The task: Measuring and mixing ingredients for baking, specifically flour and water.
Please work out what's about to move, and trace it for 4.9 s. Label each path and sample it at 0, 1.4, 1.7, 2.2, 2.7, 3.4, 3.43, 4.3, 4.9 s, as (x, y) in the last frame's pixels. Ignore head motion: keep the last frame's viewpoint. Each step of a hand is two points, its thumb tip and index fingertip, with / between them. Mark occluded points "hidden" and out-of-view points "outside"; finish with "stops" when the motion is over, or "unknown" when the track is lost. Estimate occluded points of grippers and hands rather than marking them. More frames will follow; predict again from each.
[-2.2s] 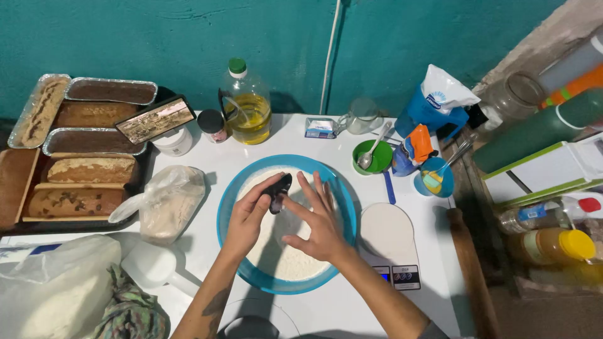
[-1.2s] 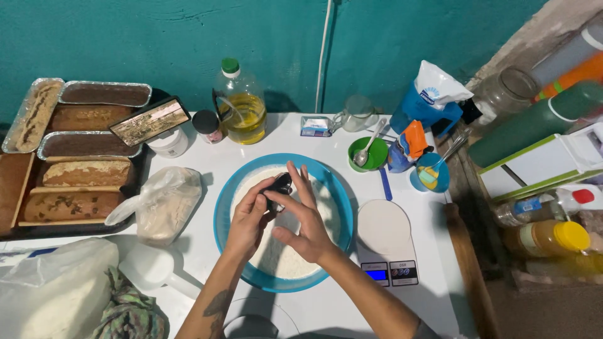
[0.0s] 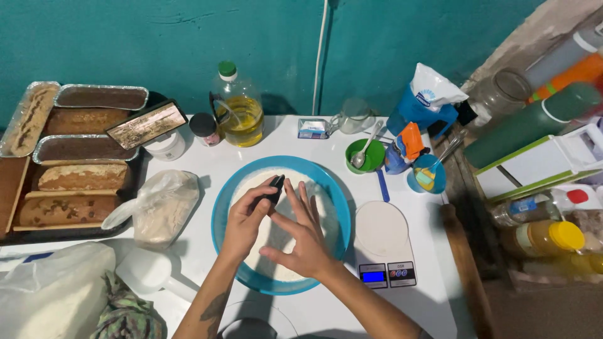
black heart-shaped mold: (274, 190) (277, 190) (274, 197) (275, 208) (275, 202) (273, 206) (273, 206) (261, 197) (255, 204)
left hand: (269, 201)/(275, 191) (278, 205)/(282, 195) (270, 203)/(269, 185) (271, 209)/(271, 200) (269, 207)/(269, 198) (263, 200)/(266, 191) (263, 200)/(266, 191) (252, 197)/(251, 188) (242, 202)/(243, 195)
right hand: (262, 253)/(265, 212) (275, 240)/(287, 204) (285, 231)/(292, 189) (287, 230)/(286, 186) (287, 232)/(289, 196) (308, 226)/(284, 201) (305, 228)/(283, 201) (296, 218)/(285, 212) (300, 222)/(306, 222)

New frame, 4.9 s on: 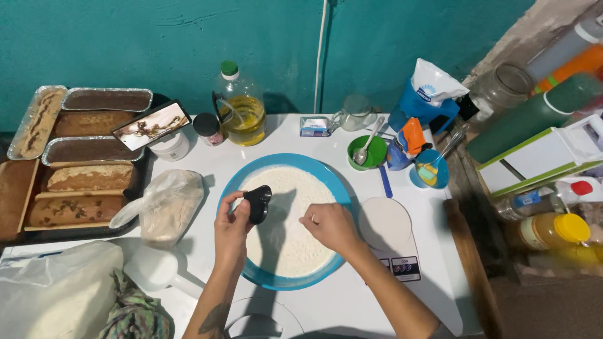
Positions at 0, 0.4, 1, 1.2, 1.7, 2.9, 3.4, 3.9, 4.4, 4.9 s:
black heart-shaped mold: (257, 203) (257, 203) (258, 206) (258, 206) (256, 208) hidden hidden hidden (403, 216) (403, 216)
large blue bowl of flour: (285, 221) (285, 221) (285, 221) (285, 221) (285, 221) (285, 221) (283, 217) (297, 229) (295, 228) (297, 220)
white digital kitchen scale: (389, 239) (389, 239) (389, 239) (389, 239) (389, 239) (386, 236) (406, 240) stops
left hand: (244, 201)/(245, 195) (244, 202)/(244, 196) (243, 204)/(245, 197) (244, 204)/(245, 197) (241, 209)/(236, 193) (212, 243)/(200, 232) (218, 240)/(208, 237) (250, 271)/(237, 264) (235, 249)/(227, 246) (260, 265)/(257, 260)
right hand: (302, 221)/(308, 221) (299, 214)/(301, 214) (294, 206)/(313, 210) (296, 211)/(296, 196) (278, 228)/(282, 195) (361, 247)/(361, 194) (388, 249)/(377, 208) (365, 194)/(359, 183) (340, 203)/(340, 196) (367, 157)/(359, 148)

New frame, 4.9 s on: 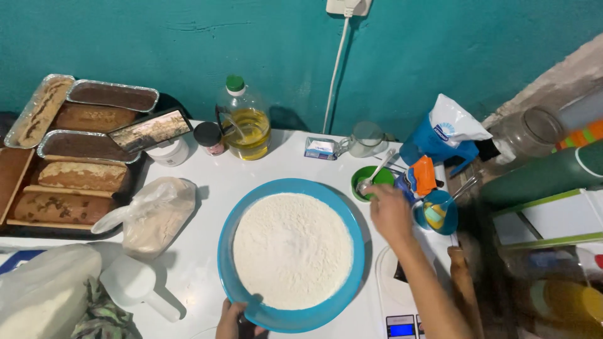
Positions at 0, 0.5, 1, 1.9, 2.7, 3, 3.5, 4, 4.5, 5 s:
large blue bowl of flour: (291, 254) (296, 255) (295, 258) (303, 269) (310, 269) (307, 272) (307, 276) (312, 282) stops
metal spoon: (375, 173) (376, 183) (320, 218) (311, 239) (317, 230) (301, 251) (346, 251) (292, 288) (322, 254) (323, 262)
left hand: (245, 303)/(244, 293) (250, 305)/(248, 299) (231, 281)/(232, 269) (234, 277)/(233, 266) (257, 305)/(249, 298) (231, 257)/(231, 249) (240, 257)/(242, 246) (241, 273)/(244, 263) stops
right hand: (374, 201)/(365, 191) (384, 175)/(383, 174) (329, 227)/(326, 221) (321, 245)/(325, 248) (321, 237)/(322, 238) (309, 262)/(310, 261) (359, 267)/(357, 266) (296, 293)/(298, 298) (335, 263)/(334, 265) (329, 274)/(331, 274)

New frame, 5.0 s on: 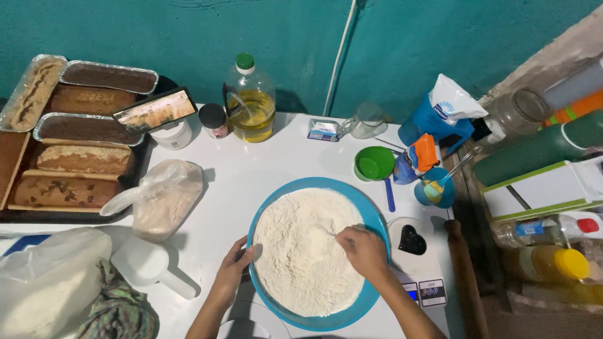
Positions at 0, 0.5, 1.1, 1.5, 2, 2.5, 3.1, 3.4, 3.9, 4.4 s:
large blue bowl of flour: (318, 253) (318, 251) (319, 253) (318, 254) (308, 254) (287, 226) (303, 229) stops
metal spoon: (331, 234) (327, 277) (314, 217) (310, 276) (335, 216) (319, 260) (318, 207) (317, 199) (313, 221) (313, 243)
left hand: (252, 246)/(254, 238) (251, 244)/(253, 237) (250, 247)/(252, 238) (250, 246)/(251, 239) (242, 254)/(240, 241) (246, 276)/(241, 273) (288, 293)/(269, 282) stops
right hand: (339, 243)/(341, 243) (336, 280)/(339, 279) (322, 223)/(321, 222) (322, 275)/(325, 274) (341, 219)/(341, 220) (326, 265)/(325, 267) (323, 213)/(323, 215) (324, 202)/(324, 200) (322, 226)/(323, 227) (320, 251)/(321, 251)

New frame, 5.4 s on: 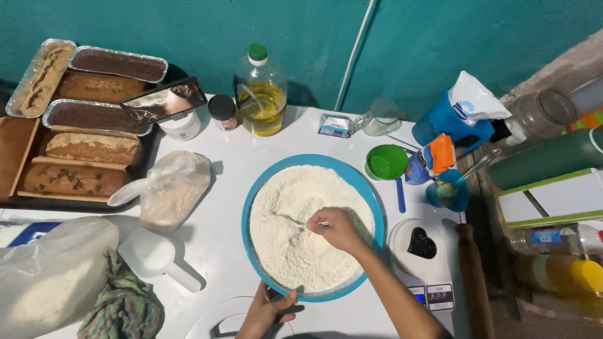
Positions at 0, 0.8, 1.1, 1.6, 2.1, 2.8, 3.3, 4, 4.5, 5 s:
metal spoon: (296, 221) (292, 226) (319, 242) (325, 192) (313, 233) (367, 234) (290, 239) (341, 192) (303, 240) (345, 196)
right hand: (312, 226)/(312, 224) (305, 227)/(307, 226) (327, 248)/(328, 246) (331, 195)/(333, 195) (323, 240)/(323, 240) (378, 235)/(377, 238) (293, 241)/(296, 246) (351, 201)/(350, 198) (317, 237)/(319, 236) (352, 203)/(352, 202)

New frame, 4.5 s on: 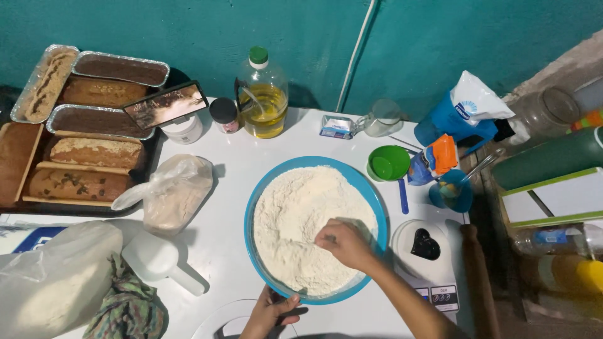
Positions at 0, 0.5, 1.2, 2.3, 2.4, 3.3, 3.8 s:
metal spoon: (306, 242) (347, 198) (352, 201) (325, 208) (339, 197) (346, 209) (343, 236)
right hand: (320, 239)/(321, 238) (354, 205)/(355, 205) (363, 206)/(362, 206) (334, 215)/(335, 212) (349, 206)/(348, 204) (355, 216)/(353, 214) (354, 237)/(353, 237)

